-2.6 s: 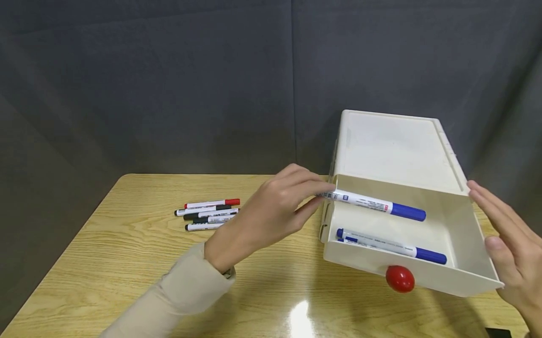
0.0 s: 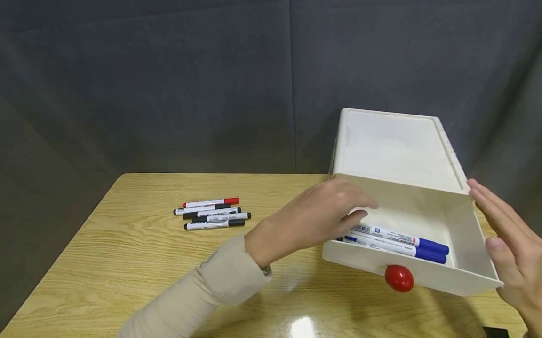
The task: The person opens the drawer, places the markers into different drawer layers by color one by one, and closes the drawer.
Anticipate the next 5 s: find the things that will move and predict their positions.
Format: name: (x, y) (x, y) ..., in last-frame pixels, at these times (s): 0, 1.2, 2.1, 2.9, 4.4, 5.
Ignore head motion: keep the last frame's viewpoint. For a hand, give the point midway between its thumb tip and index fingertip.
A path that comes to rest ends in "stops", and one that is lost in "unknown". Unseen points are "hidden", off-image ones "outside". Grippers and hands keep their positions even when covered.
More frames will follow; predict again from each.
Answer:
white top drawer with red knob: (406, 240) (406, 240) (406, 240) (406, 240) (403, 226) (403, 217)
left hand: (364, 209) (344, 206) (362, 253) (389, 281) (393, 251) (392, 238)

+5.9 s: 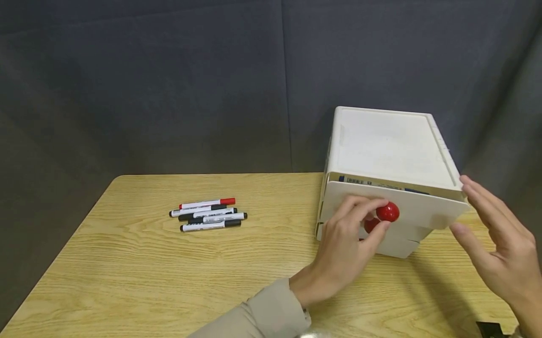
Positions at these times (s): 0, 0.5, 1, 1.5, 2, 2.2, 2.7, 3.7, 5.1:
white middle drawer with red knob: (386, 229) (386, 229) (386, 229) (386, 229) (379, 220) (379, 220) (381, 220) (379, 228) (377, 243)
left hand: (383, 210) (384, 202) (377, 204) (372, 219) (373, 223) (373, 224) (374, 226) (373, 240) (370, 265)
right hand: (448, 202) (447, 202) (445, 204) (440, 198) stops

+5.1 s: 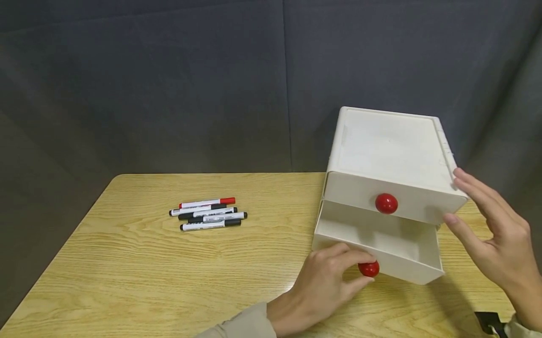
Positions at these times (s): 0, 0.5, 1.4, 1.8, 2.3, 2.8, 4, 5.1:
white middle drawer with red knob: (379, 243) (378, 246) (378, 257) (377, 261) (376, 264) (375, 266) stops
left hand: (370, 265) (368, 270) (364, 290) (362, 299) (359, 307) (359, 308) (354, 315) (290, 262)

